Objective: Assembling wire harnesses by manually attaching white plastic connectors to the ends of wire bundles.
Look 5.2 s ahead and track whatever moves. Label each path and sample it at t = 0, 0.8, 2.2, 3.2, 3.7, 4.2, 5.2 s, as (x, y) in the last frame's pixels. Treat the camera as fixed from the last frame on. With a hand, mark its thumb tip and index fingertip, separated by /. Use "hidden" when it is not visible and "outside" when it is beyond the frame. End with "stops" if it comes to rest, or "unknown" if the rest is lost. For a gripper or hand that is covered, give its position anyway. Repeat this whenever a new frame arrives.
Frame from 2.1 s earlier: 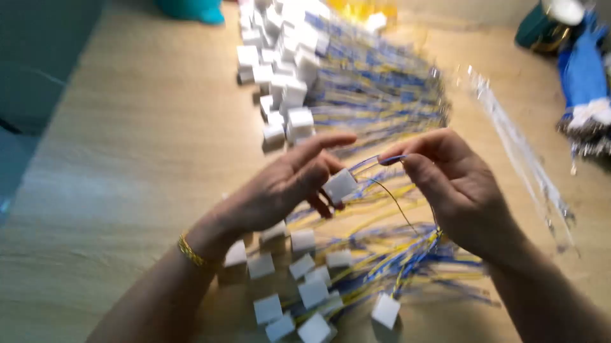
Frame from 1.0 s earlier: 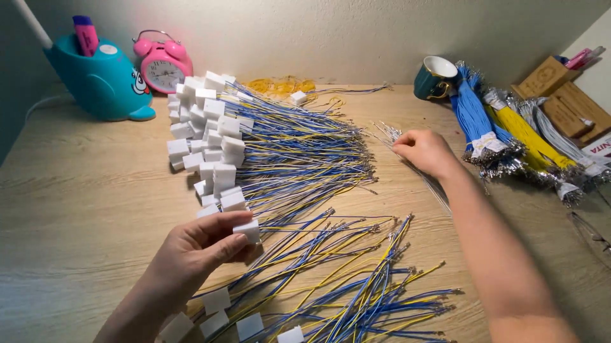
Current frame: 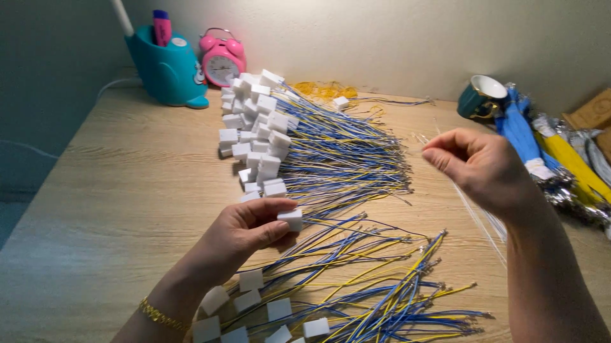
white connector with blue and yellow wires: (290, 220) (278, 213) (284, 217) (286, 211) (274, 101) hidden hidden
white connector with blue and yellow wires: outside outside outside outside outside outside (319, 232)
single white wire: (458, 191) (308, 204) (299, 212) (302, 208) hidden hidden hidden
left hand: (285, 227)/(296, 206) (273, 215)/(285, 195) (278, 220)/(290, 202) (279, 215)/(291, 195) (273, 103)/(280, 91) (288, 172)/(281, 174) (314, 245)/(323, 229)
right hand: (427, 155)/(424, 153) (319, 202)/(324, 210) (302, 209)/(307, 217) (308, 198)/(305, 201) (389, 137)/(387, 139) outside (340, 260)/(333, 246)

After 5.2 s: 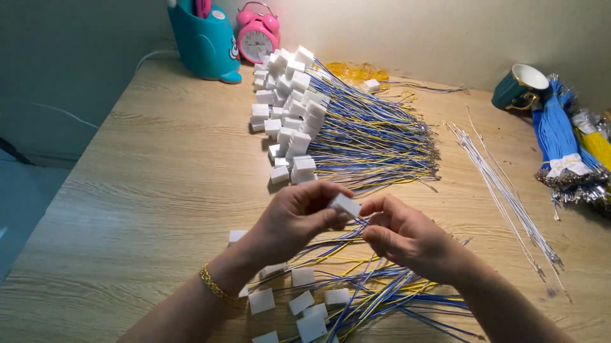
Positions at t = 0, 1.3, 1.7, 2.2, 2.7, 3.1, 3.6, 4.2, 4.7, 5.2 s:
white connector with blue and yellow wires: (346, 206) (316, 189) (322, 180) (315, 188) (322, 187) (323, 186) (326, 186) (328, 194) (327, 195) (331, 189)
single white wire: (485, 148) (484, 101) (378, 161) (333, 178) (356, 176) (360, 178) (361, 179) (361, 186) (360, 188) (364, 185)
left hand: (344, 215)/(353, 201) (310, 190)/(321, 183) (318, 180)/(330, 166) (321, 184)/(326, 182) (318, 185)/(328, 177) (315, 188)/(323, 165) (314, 176)/(327, 171) (316, 178)/(334, 188) (318, 179)/(334, 190) (323, 188)/(337, 185)
right hand: (365, 233)/(358, 221) (485, 103)/(488, 109) (395, 170)/(387, 170) (346, 187)/(344, 183) (361, 186)/(364, 187) (361, 184)/(366, 189) (358, 183)/(367, 189) (355, 187)/(363, 192) (354, 192)/(359, 198) (356, 191)/(363, 192)

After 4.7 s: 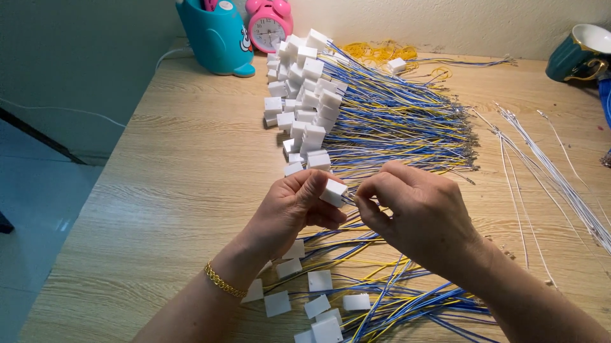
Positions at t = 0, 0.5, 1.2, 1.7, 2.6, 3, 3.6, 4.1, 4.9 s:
white connector with blue and yellow wires: (334, 192) (338, 187) (340, 187) (340, 189) (338, 187) (335, 186) (330, 164) (313, 69) hidden
left hand: (322, 177)/(343, 187) (329, 186)/(346, 181) (330, 187)/(344, 181) (334, 189)/(346, 183) (332, 189)/(346, 179) (329, 186)/(344, 177) (326, 168)/(339, 157) (329, 71)/(314, 45) (332, 174)/(338, 164)
right hand: (361, 191)/(367, 197) (363, 189)/(371, 191) (362, 188)/(370, 191) (363, 185)/(370, 188) (357, 188)/(361, 188) (360, 188)/(362, 191) (383, 193)/(376, 192) (452, 123)/(456, 110) outside/(357, 342)

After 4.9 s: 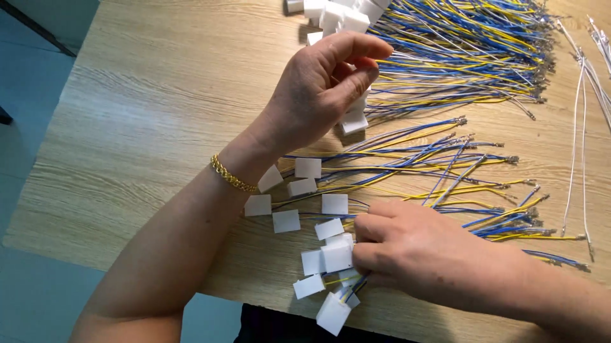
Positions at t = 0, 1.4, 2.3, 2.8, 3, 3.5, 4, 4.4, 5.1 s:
white connector with blue and yellow wires: (333, 313) (380, 94) (387, 94) (386, 91) (389, 98) (392, 109) (383, 94) (388, 92) (384, 101)
single white wire: (571, 152) (571, 152) outside (414, 79) (407, 85) (408, 98) (436, 91) (444, 87) (424, 103)
left hand: (378, 71)/(390, 55) (373, 101)/(385, 84) (379, 102)/(393, 79) (377, 92)/(393, 76) (385, 89)/(394, 85) (390, 96)/(399, 98) (375, 92)/(394, 75) (377, 101)/(398, 75) (370, 99)/(385, 61)
right hand: (350, 275)/(372, 265) (482, 84)/(469, 91) outside (434, 81)/(432, 82) (425, 89)/(428, 93) (423, 94)/(426, 91) (468, 93)/(472, 90) (476, 88)/(482, 83) (454, 102)/(459, 108)

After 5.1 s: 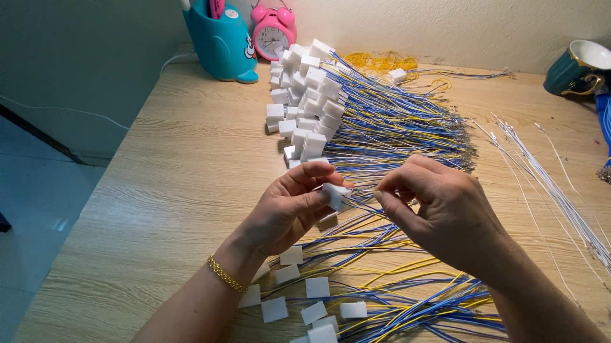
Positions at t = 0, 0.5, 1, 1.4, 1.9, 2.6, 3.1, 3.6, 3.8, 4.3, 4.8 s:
white connector with blue and yellow wires: (334, 196) (337, 196) (341, 196) (340, 192) (329, 61) hidden hidden hidden hidden hidden hidden
white connector with blue and yellow wires: (353, 311) (353, 311) (353, 311) (353, 311) (353, 311) (353, 311) (362, 264) (337, 186) (312, 170) (312, 171) (335, 188)
left hand: (323, 196)/(330, 170) (326, 198)/(329, 174) (332, 197)/(333, 181) (333, 196)/(332, 175) (331, 61)/(330, 41) (334, 187)/(341, 177) (346, 206)/(353, 188) (336, 200)/(345, 187) (314, 186)/(324, 167) (315, 182)/(323, 161) (334, 199)/(342, 182)
right hand: (379, 195)/(383, 199) (376, 197)/(379, 201) (362, 193)/(370, 201) (362, 192)/(362, 193) (441, 97)/(437, 99) (372, 318)/(380, 315) (377, 274)/(373, 266) (412, 259)/(401, 264) (446, 260)/(433, 263) (475, 243)/(459, 243) (518, 172)/(514, 175)

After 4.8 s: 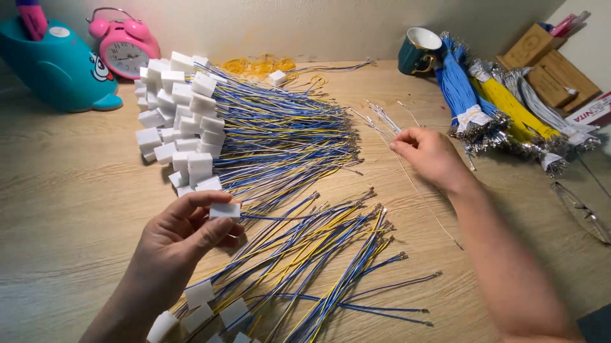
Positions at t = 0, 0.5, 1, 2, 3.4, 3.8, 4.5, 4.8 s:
white connector with blue and yellow wires: (224, 212) (228, 213) (236, 219) (217, 208) (234, 222) stops
single white wire: (412, 181) (393, 133) (293, 190) (248, 202) (249, 218) stops
left hand: (226, 224)/(232, 203) (229, 223)/(238, 205) (234, 218)/(247, 206) (210, 213)/(220, 190) (230, 222)/(242, 206) (226, 220)/(239, 202) (225, 225)/(238, 205) (225, 226)/(236, 206)
right hand: (392, 149)/(390, 152) (387, 133)/(392, 142) (303, 192)/(304, 192) (263, 199)/(265, 201) (256, 212)/(261, 218) (255, 216)/(259, 217) (257, 210)/(263, 216) (252, 213)/(260, 218)

